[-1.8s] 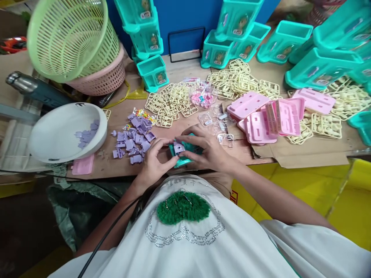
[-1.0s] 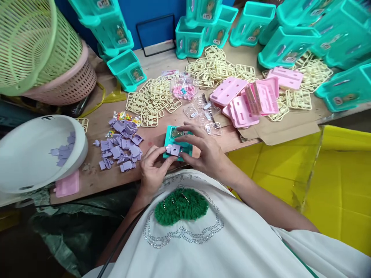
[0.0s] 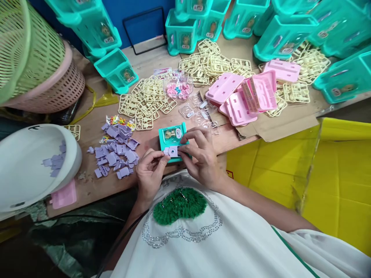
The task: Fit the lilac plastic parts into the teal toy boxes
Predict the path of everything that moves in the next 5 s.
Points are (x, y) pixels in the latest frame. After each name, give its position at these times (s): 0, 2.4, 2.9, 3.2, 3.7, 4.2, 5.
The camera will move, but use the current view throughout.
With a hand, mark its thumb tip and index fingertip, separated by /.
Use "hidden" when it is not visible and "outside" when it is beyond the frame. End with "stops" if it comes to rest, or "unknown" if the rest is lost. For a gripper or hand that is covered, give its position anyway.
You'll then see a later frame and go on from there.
teal toy box: (173, 141) (169, 149) (169, 150) (169, 149) (171, 150) (171, 147) (162, 134)
lilac plastic part: (171, 151) (164, 135) (161, 136) (163, 136) (164, 138) (164, 143) (165, 144)
left hand: (169, 155)/(167, 158) (166, 149)/(156, 140) (162, 144)/(160, 140) (161, 144)/(164, 143) (168, 147)/(165, 144) (163, 153)/(163, 133) (166, 150)/(168, 145)
right hand: (180, 149)/(176, 154) (168, 139)/(156, 128) (167, 139)/(157, 130) (168, 139)/(159, 130) (171, 135)/(159, 129) (168, 146)/(156, 139) (174, 148)/(166, 145)

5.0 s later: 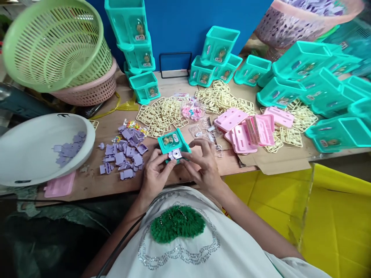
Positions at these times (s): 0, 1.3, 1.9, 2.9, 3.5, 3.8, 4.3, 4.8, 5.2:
teal toy box: (174, 144) (172, 149) (173, 150) (169, 151) (170, 151) (171, 151) (171, 149) (175, 154) (178, 160)
lilac plastic part: (175, 154) (175, 158) (175, 159) (174, 159) (174, 159) (174, 160) (172, 159) (168, 162) (175, 162)
left hand: (174, 160)/(176, 156) (169, 161)/(171, 159) (170, 160)/(172, 160) (169, 161)/(172, 161) (169, 161)/(175, 161) (170, 160)/(175, 161) (169, 160)/(173, 162) (167, 164)/(163, 153) (167, 158)/(167, 149)
right hand: (182, 159)/(177, 155) (183, 161)/(173, 151) (183, 161)/(172, 151) (180, 163)/(171, 153) (180, 161)/(169, 155) (180, 162)/(169, 157) (179, 165)/(172, 161) (174, 170)/(170, 163) (171, 157)/(174, 144)

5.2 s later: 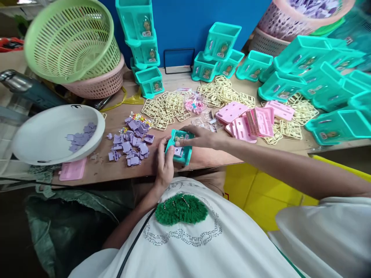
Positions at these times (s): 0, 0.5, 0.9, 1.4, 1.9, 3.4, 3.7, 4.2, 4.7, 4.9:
teal toy box: (180, 148) (179, 146) (185, 152) (187, 152) (179, 148) (182, 144) (180, 148) (179, 143) stops
lilac plastic part: (177, 151) (177, 150) (180, 153) (180, 152) (174, 147) (174, 148) (178, 160) (189, 156) stops
left hand: (171, 145)/(170, 138) (170, 144)/(170, 134) (188, 158)/(173, 141) (183, 152)/(181, 146) (186, 163)/(170, 141) (179, 159)/(170, 138) (182, 168)/(173, 145) (186, 161)/(175, 143) (184, 160)/(176, 157) (183, 160)/(176, 157)
right hand: (174, 145)/(176, 134) (172, 147)/(176, 136) (180, 155)/(185, 148) (184, 152)/(188, 144) (183, 147)/(180, 133) (183, 148)/(183, 121) (183, 157)/(186, 129) (190, 162)/(190, 153) (189, 157)/(187, 155) (188, 157)/(186, 157)

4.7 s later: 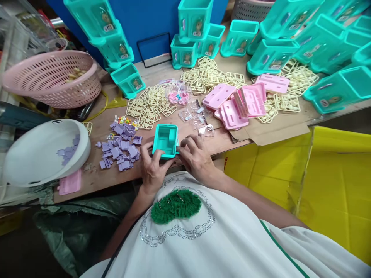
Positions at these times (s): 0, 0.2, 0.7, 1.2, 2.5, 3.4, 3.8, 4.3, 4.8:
lilac plastic part: (178, 149) (178, 149) (180, 149) (170, 150) (166, 141) (166, 142) (170, 148) (164, 148) (164, 150)
left hand: (174, 157)/(166, 155) (173, 156)/(166, 155) (174, 156)/(166, 155) (162, 149)/(168, 147) (162, 146)/(167, 144) (160, 148)/(163, 146) (165, 151)/(168, 149) (158, 147)/(162, 148) (159, 150)/(157, 152)
right hand: (178, 153)/(176, 151) (176, 153)/(176, 153) (178, 152)/(176, 141) (170, 154)/(165, 147) (169, 146)/(163, 138) (171, 147)/(162, 137) (175, 153)/(165, 143) (170, 153)/(160, 144) (170, 154)/(160, 145)

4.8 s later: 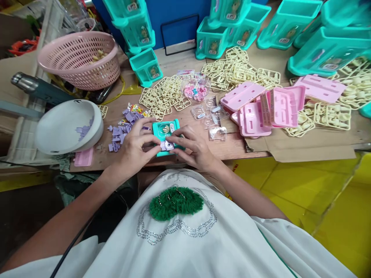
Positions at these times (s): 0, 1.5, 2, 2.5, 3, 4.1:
teal toy box: (167, 136) (159, 145) (159, 143) (159, 144) (158, 145) (157, 142)
lilac plastic part: (166, 145) (158, 154) (159, 152) (158, 152) (158, 153) (156, 150)
left hand: (161, 144)/(160, 146) (156, 153)/(162, 144) (156, 153)/(163, 145) (155, 152)/(161, 145) (157, 151)/(161, 141) (152, 148)/(161, 142)
right hand: (172, 151)/(163, 140) (160, 158)/(160, 155) (161, 158)/(163, 155) (161, 157)/(163, 157) (161, 159)/(156, 144) (156, 156)/(155, 148)

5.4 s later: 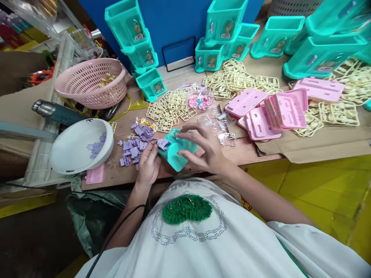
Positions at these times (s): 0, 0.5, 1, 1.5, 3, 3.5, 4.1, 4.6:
teal toy box: (179, 149) (177, 152) (172, 154) (174, 152) (174, 155) (170, 154) (169, 155) (167, 155)
lilac plastic part: (163, 144) (168, 152) (166, 150) (167, 150) (177, 138) (174, 137) (171, 140) (171, 139)
left hand: (158, 143)/(160, 141) (164, 150)/(163, 151) (184, 163)/(163, 143) (182, 165)/(163, 143) (169, 153)/(172, 151) (168, 155)/(165, 150) (166, 155)/(167, 148) (164, 157)/(164, 147)
right hand: (177, 152)/(175, 137) (175, 158)/(172, 147) (168, 156)/(164, 148) (170, 155)/(166, 147) (171, 147)/(177, 136) (169, 143)/(173, 130) (169, 144)/(168, 134) (170, 144)/(170, 133)

